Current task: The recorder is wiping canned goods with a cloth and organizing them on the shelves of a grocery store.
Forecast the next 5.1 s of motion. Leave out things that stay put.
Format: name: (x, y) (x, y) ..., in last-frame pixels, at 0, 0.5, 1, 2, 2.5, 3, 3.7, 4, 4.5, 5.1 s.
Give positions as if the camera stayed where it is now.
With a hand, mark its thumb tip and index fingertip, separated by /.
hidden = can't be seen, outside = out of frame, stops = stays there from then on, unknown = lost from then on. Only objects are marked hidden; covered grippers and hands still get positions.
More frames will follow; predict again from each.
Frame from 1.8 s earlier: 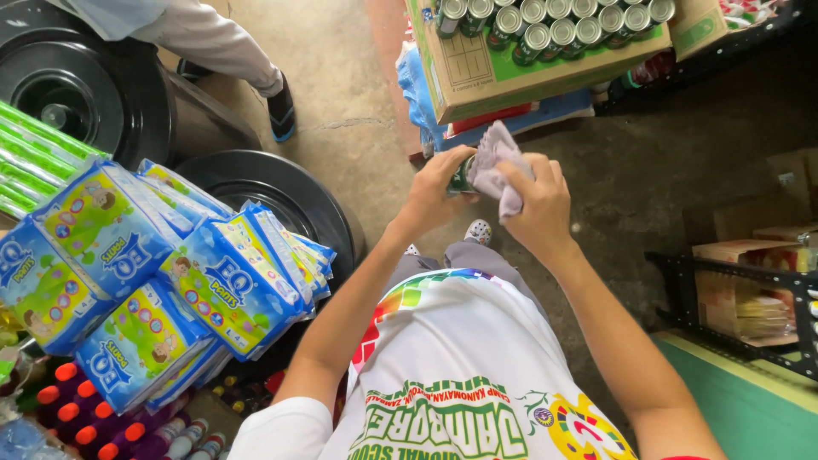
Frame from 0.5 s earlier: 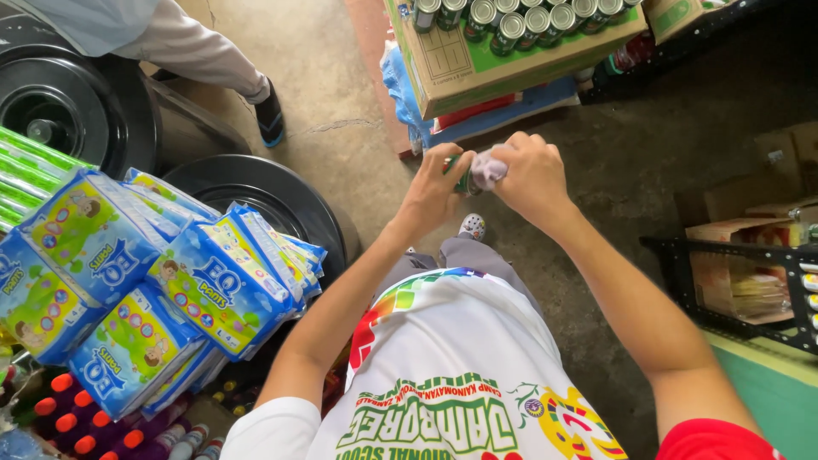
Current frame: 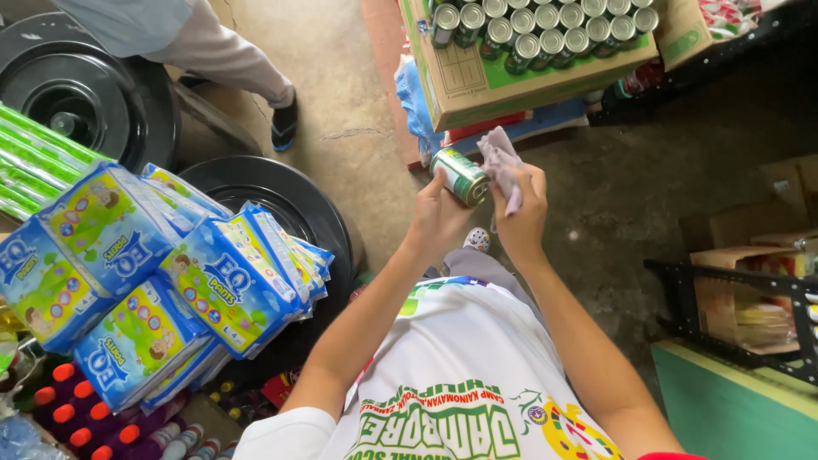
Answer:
lilac cloth: (501, 164) (488, 178) (488, 193) (461, 201) (469, 207) (476, 218) (478, 202) (475, 126) (456, 57) (458, 72)
green KIM can: (460, 176) (447, 170) (447, 173) (437, 177) (442, 179) (441, 186) (434, 187) (422, 155) (413, 109) (392, 118)
left hand: (443, 165)/(465, 153) (428, 165)/(445, 148) (429, 169)/(442, 152) (419, 168)/(437, 160) (426, 171)/(441, 161) (434, 179)/(435, 166) (406, 161)/(444, 165) (400, 136)/(434, 141) (380, 93)/(414, 89) (349, 111)/(389, 98)
right hand: (494, 184)/(501, 170) (482, 201)/(486, 182) (482, 200)/(483, 185) (461, 205)/(466, 195) (469, 200)/(475, 201) (465, 207)/(470, 206) (468, 204)/(470, 186) (479, 133)/(480, 124) (475, 76)/(462, 58) (454, 106)/(463, 67)

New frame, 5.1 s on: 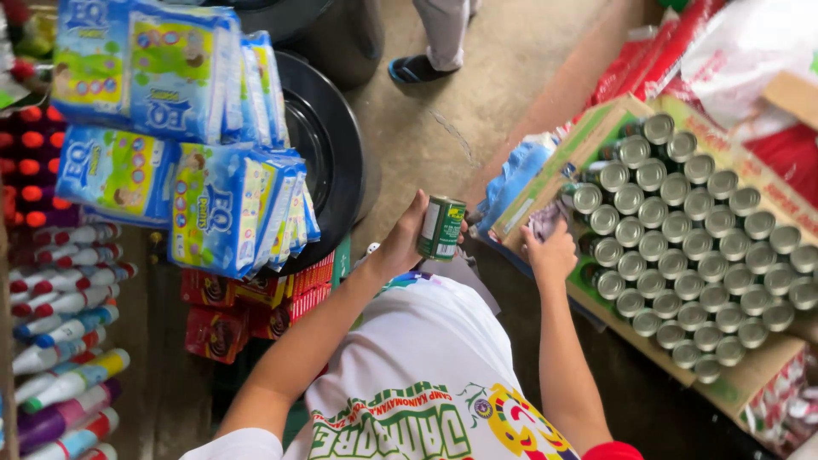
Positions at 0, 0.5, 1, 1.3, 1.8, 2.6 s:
lilac cloth: (548, 218) (523, 288) hidden hidden hidden hidden
green KIM can: (442, 227) (330, 305) (225, 343) (137, 323) outside hidden
left hand: (417, 189)/(461, 208) (291, 284)/(342, 274) (188, 356)/(207, 312) (94, 335)/(110, 299) outside outside
right hand: (519, 233)/(560, 215) (471, 203)/(473, 195) (272, 289)/(269, 285) (167, 323)/(140, 299) outside unknown

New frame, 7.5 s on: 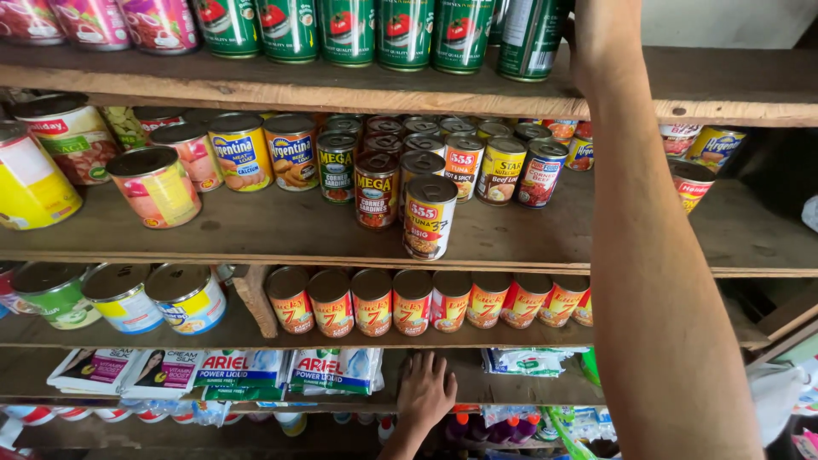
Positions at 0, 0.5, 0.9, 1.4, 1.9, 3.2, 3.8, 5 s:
left hand: (452, 375)/(440, 366) (458, 381)/(445, 373) (449, 384)/(438, 368) (469, 349)/(467, 346) unknown

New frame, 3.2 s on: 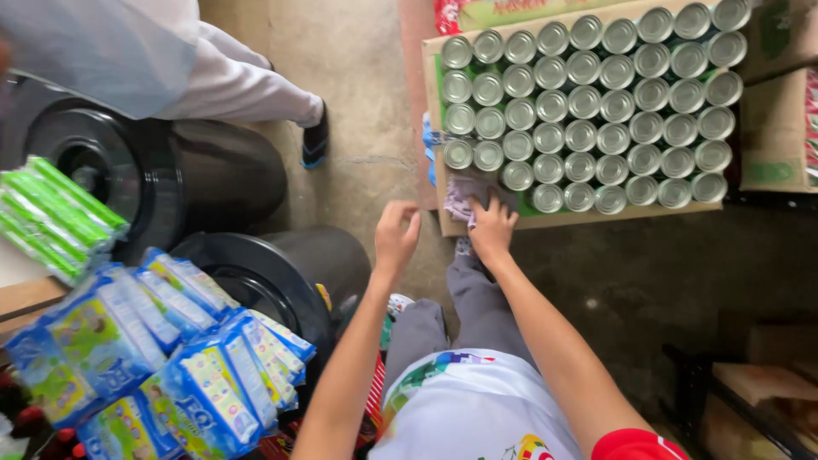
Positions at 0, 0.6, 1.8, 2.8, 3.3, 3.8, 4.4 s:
lilac cloth: (468, 198) (535, 253) (281, 373) (258, 356) (280, 336) (266, 339) (248, 397)
green KIM can: (458, 155) (448, 158) (262, 367) (323, 350) (295, 360) (276, 367) (291, 307)
left hand: (416, 215)/(413, 207) (458, 173)/(437, 145) (329, 332)/(289, 316) (326, 299)/(351, 280) (312, 297)/(341, 287) (292, 296)/(326, 285) (300, 271)/(334, 253)
right hand: (473, 223)/(471, 197) (556, 256)/(541, 244) (360, 351)/(324, 340) (338, 339)/(296, 331) (336, 326)/(318, 314) (322, 325)/(306, 304) (324, 346)/(301, 342)

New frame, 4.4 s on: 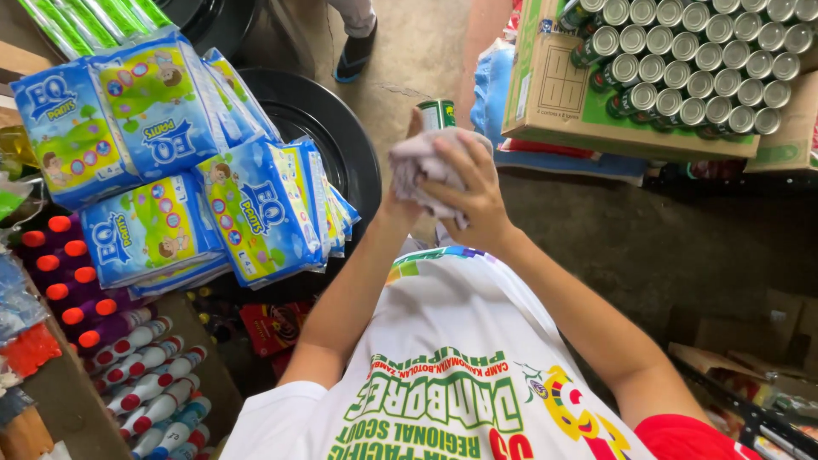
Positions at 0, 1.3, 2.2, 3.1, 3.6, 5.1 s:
lilac cloth: (427, 166) (464, 149) (462, 157) (520, 149) (566, 71) (551, 103)
green KIM can: (436, 125) (416, 132) (443, 156) (461, 173) (493, 141) (379, 158)
left hand: (415, 118)/(455, 110) (391, 123)/(425, 118) (456, 171)/(444, 133) (470, 191)/(467, 152) (500, 162)/(498, 114) (362, 164)/(346, 138)
right hand: (447, 182)/(438, 162) (457, 175)/(447, 146) (454, 173)/(452, 144) (528, 166)/(522, 152) (559, 102)/(557, 81) (397, 158)/(372, 146)

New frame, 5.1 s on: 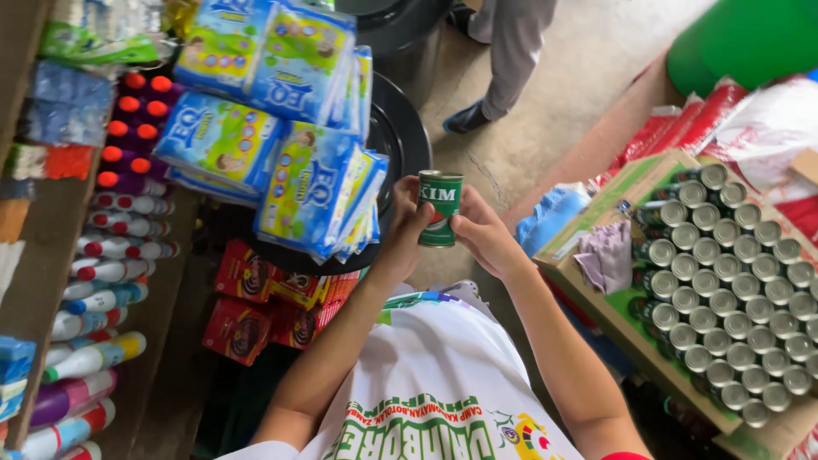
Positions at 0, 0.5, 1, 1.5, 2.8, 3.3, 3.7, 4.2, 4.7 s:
green KIM can: (438, 208) (325, 180) (253, 163) (238, 79) outside hidden hidden hidden hidden
left hand: (424, 205)/(423, 177) (291, 168)/(325, 150) (213, 151)/(237, 121) (190, 78)/(185, 51) unknown
right hand: (453, 218)/(438, 195) (333, 201)/(327, 159) (277, 169)/(264, 141) (265, 81)/(242, 88) outside unknown

